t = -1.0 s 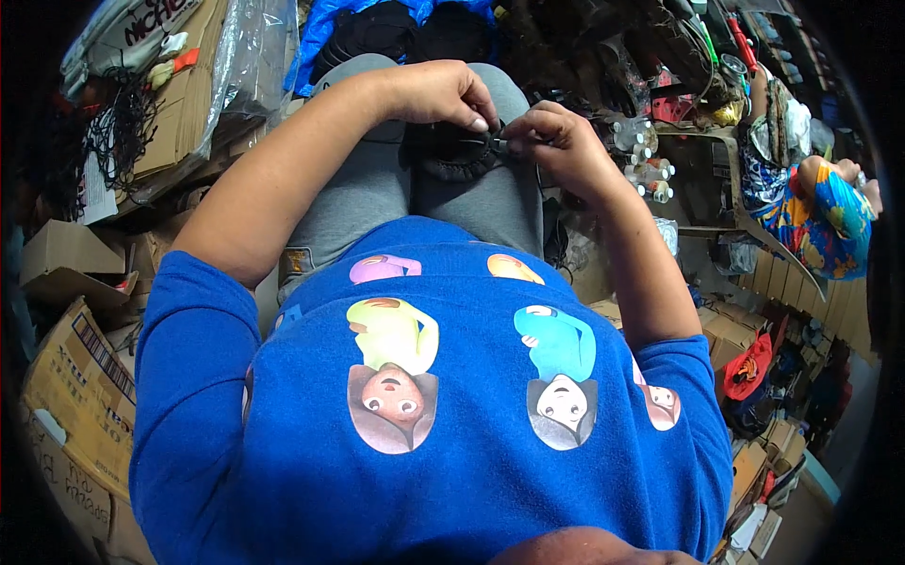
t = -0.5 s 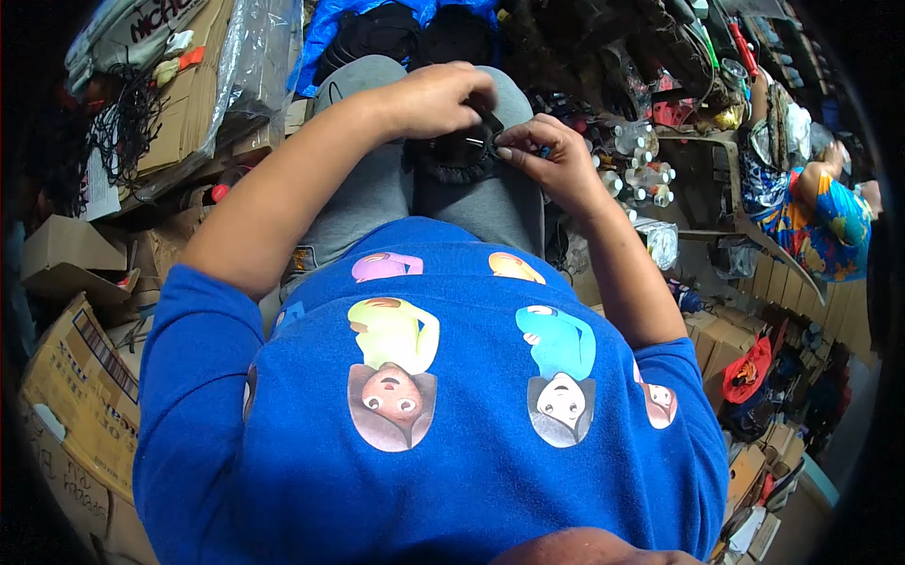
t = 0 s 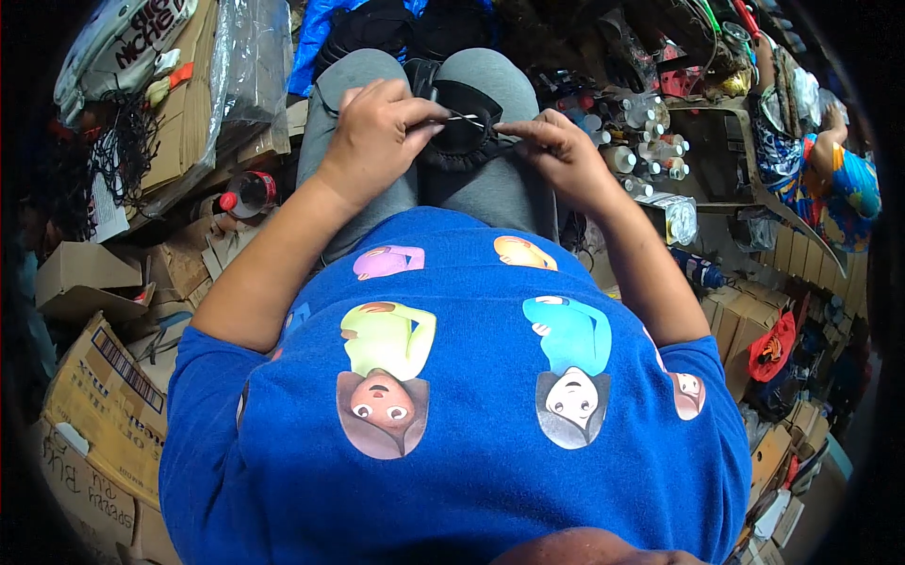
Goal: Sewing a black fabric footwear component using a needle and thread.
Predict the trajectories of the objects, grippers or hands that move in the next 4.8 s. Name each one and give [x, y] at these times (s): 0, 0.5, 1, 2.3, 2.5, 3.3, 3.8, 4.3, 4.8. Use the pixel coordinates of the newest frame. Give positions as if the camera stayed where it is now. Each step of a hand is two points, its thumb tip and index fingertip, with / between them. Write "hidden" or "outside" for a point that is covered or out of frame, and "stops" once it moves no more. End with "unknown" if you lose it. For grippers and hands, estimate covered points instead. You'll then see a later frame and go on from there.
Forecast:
black fabric shoe upper: [461, 130] [463, 129] [466, 127] [478, 129] [472, 129] [457, 121] [448, 117] [455, 132] [457, 137]
needle with black thread: [472, 120] [482, 128] [481, 130] [546, 101] [511, 119] [517, 152] [464, 123] [498, 118] [494, 129]
left hand: [430, 128]/[440, 113] [439, 129]/[462, 117] [444, 138]/[459, 116] [467, 125]/[476, 121] [458, 127]/[461, 123] [481, 150]/[490, 181] [90, 161]/[83, 155] [474, 120]/[477, 103] [472, 128]/[484, 118]
right hand: [531, 157]/[500, 133] [522, 136]/[500, 126] [511, 147]/[496, 125] [561, 87]/[564, 80] [522, 116]/[525, 107] [588, 44]/[529, 47] [670, 219]/[674, 207] [525, 114]/[513, 101] [515, 139]/[502, 124]

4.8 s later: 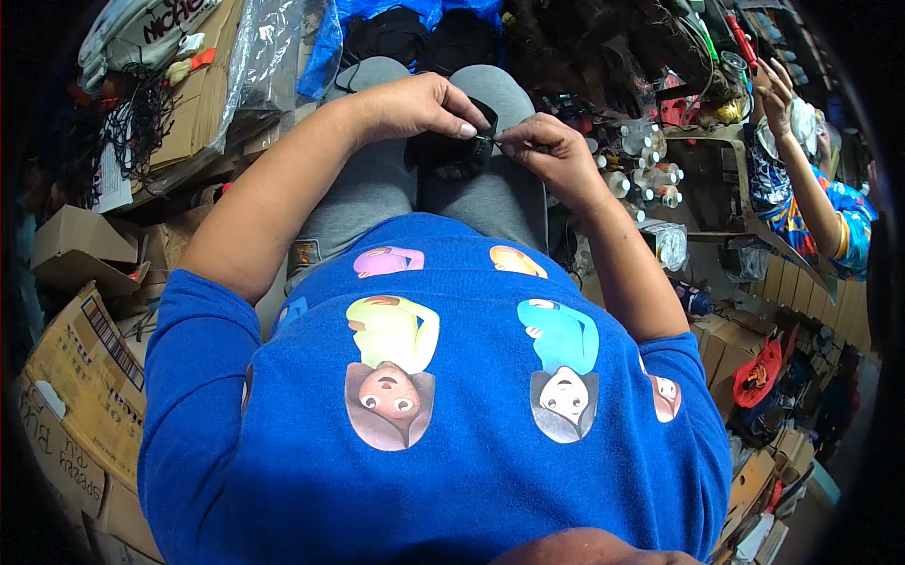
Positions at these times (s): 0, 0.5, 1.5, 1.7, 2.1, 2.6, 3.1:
black fabric shoe upper: [457, 148] [460, 157] [455, 133] [455, 133] [463, 141] [474, 131] [463, 141]
needle with black thread: [492, 140] [493, 156] [438, 130] [448, 128] [337, 98] stops
left hand: [472, 139]/[484, 132] [461, 147]/[484, 140] [281, 41]/[270, 76] [222, 50]/[252, 54] [429, 174]/[445, 148] [438, 176]/[453, 149] [470, 116]/[477, 104]
right hand: [512, 154]/[500, 138] [523, 147]/[494, 142] [602, 211]/[615, 222] [656, 178]/[625, 171] [484, 127]/[489, 103] [507, 144]/[514, 156] [502, 148]/[520, 161]

